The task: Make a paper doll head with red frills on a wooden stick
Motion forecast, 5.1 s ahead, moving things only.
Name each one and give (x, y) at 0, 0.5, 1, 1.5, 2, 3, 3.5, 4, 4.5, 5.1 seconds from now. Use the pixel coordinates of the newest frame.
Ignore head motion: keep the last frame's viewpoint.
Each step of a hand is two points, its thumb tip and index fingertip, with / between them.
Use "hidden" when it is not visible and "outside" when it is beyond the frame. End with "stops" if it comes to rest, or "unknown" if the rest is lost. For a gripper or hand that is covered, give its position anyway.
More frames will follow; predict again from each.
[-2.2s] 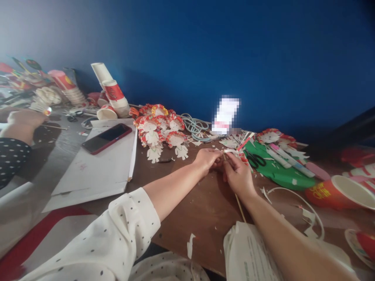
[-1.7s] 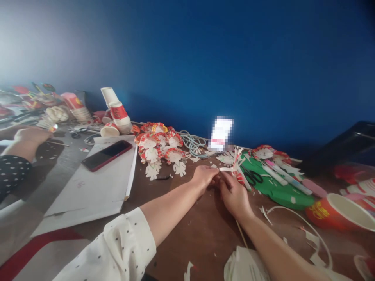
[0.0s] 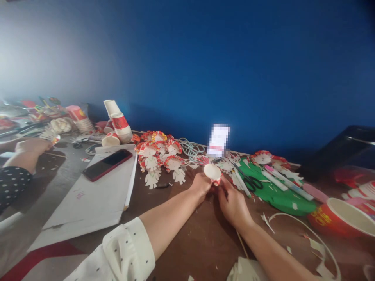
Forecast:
red and white fringed paper cup piece: (213, 173) (223, 170) (227, 166) (223, 168) (213, 174) (221, 169) (221, 168) (217, 169) (216, 173) (218, 174)

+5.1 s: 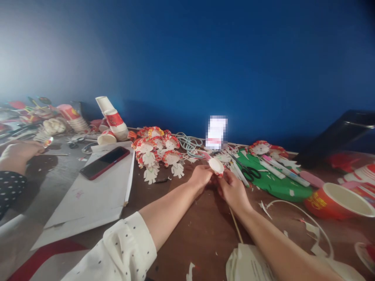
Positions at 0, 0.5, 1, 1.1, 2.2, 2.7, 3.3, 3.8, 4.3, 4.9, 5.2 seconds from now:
red and white fringed paper cup piece: (216, 166) (216, 163) (215, 162) (216, 162) (213, 164) (215, 164) (219, 160) (219, 161) (220, 160) (228, 156) (228, 156)
thin wooden stick: (230, 208) (230, 206) (230, 205) (231, 205) (233, 205) (231, 205) (228, 205) (227, 204) (229, 204) (240, 200) (240, 200)
left hand: (218, 172)/(219, 172) (217, 170)/(217, 169) (222, 168)/(217, 169) (223, 168)/(216, 169) (213, 174)/(215, 171) (217, 170)/(217, 170) (219, 165)/(214, 169) (219, 164)/(212, 168) (218, 162)/(212, 170) (214, 165)/(215, 168) (210, 162)/(211, 163)
right hand: (217, 174)/(214, 171) (216, 175)/(214, 168) (216, 173)/(213, 167) (216, 173)/(213, 167) (219, 173)/(214, 167) (217, 174)/(217, 167) (215, 173)/(215, 169) (215, 174)/(214, 172) (216, 173)/(216, 173) (227, 168)/(231, 168) (227, 168)/(231, 168)

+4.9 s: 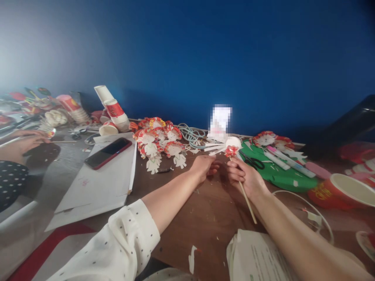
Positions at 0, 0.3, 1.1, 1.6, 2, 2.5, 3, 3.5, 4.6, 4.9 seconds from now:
red and white fringed paper cup piece: (231, 146) (232, 146) (227, 155) (239, 156) (240, 155) (243, 154) (242, 155) (238, 155) (231, 150) (211, 158)
thin wooden stick: (243, 190) (243, 190) (230, 195) (232, 192) (232, 190) (233, 191) (233, 191) (233, 192) (234, 195) (236, 198)
right hand: (230, 158)/(234, 158) (230, 158)/(235, 158) (221, 165)/(222, 166) (220, 164)/(218, 159) (221, 164)/(219, 159) (220, 164)/(218, 155) (220, 164)/(218, 156) (220, 165)/(217, 157) (220, 167)/(217, 160) (219, 167)/(214, 162)

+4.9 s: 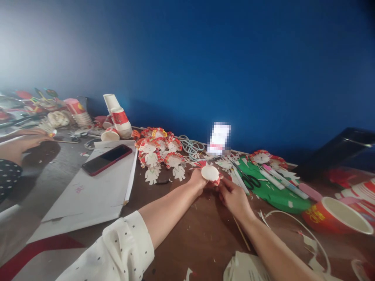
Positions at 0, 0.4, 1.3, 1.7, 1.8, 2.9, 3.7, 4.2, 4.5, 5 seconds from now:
red and white fringed paper cup piece: (210, 173) (209, 172) (235, 171) (235, 170) (235, 170) (226, 168) (225, 168) (229, 167) stops
right hand: (217, 183)/(213, 176) (218, 183)/(216, 174) (217, 182)/(216, 176) (217, 184)/(215, 175) (217, 184)/(215, 175) (219, 181)/(220, 183) (218, 180)/(217, 181) (221, 174)/(218, 179) stops

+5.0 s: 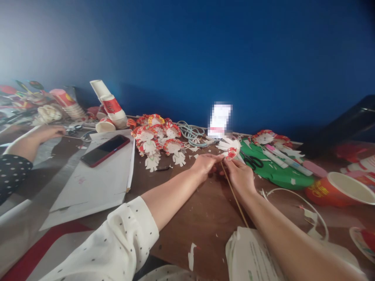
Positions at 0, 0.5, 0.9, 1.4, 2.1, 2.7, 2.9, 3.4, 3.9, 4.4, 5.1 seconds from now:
red and white fringed paper cup piece: (231, 149) (226, 150) (223, 151) (219, 151) (224, 152) (220, 152) (220, 152) (219, 152) (219, 153) (223, 150) (226, 149)
left hand: (225, 155)/(222, 160) (226, 154)/(220, 159) (223, 156)/(219, 158) (224, 159)/(221, 159) (221, 156)/(221, 158) (220, 157)/(218, 158) (221, 157)/(219, 158) (219, 161)/(221, 160) (217, 160)/(218, 159) (221, 155)/(219, 158) unknown
right hand: (223, 157)/(219, 160) (221, 159)/(217, 161) (219, 159)/(216, 158) (222, 160)/(218, 158) (219, 161)/(216, 161) (217, 162)/(215, 156) (219, 160)/(219, 155) stops

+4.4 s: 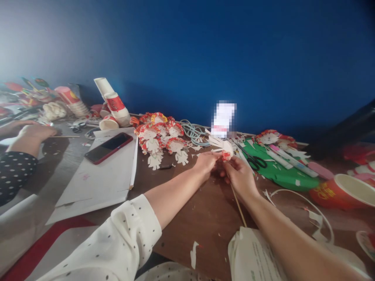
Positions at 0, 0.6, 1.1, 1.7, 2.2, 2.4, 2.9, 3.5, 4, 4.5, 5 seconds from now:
red and white fringed paper cup piece: (226, 150) (230, 148) (230, 149) (238, 146) (243, 145) (236, 146) (236, 152) (241, 149) (247, 150) (242, 149) (246, 150)
thin wooden stick: (234, 194) (236, 194) (236, 193) (243, 190) (247, 190) (244, 187) (239, 189) stops
right hand: (221, 160)/(221, 157) (223, 158)/(221, 159) (223, 158)/(220, 159) (233, 157)/(234, 156) (237, 156)/(240, 153) (233, 156)/(235, 153) (225, 160)/(224, 155) (225, 160)/(224, 154) (223, 160)/(222, 154) (226, 159)/(224, 154) (225, 159)/(221, 154)

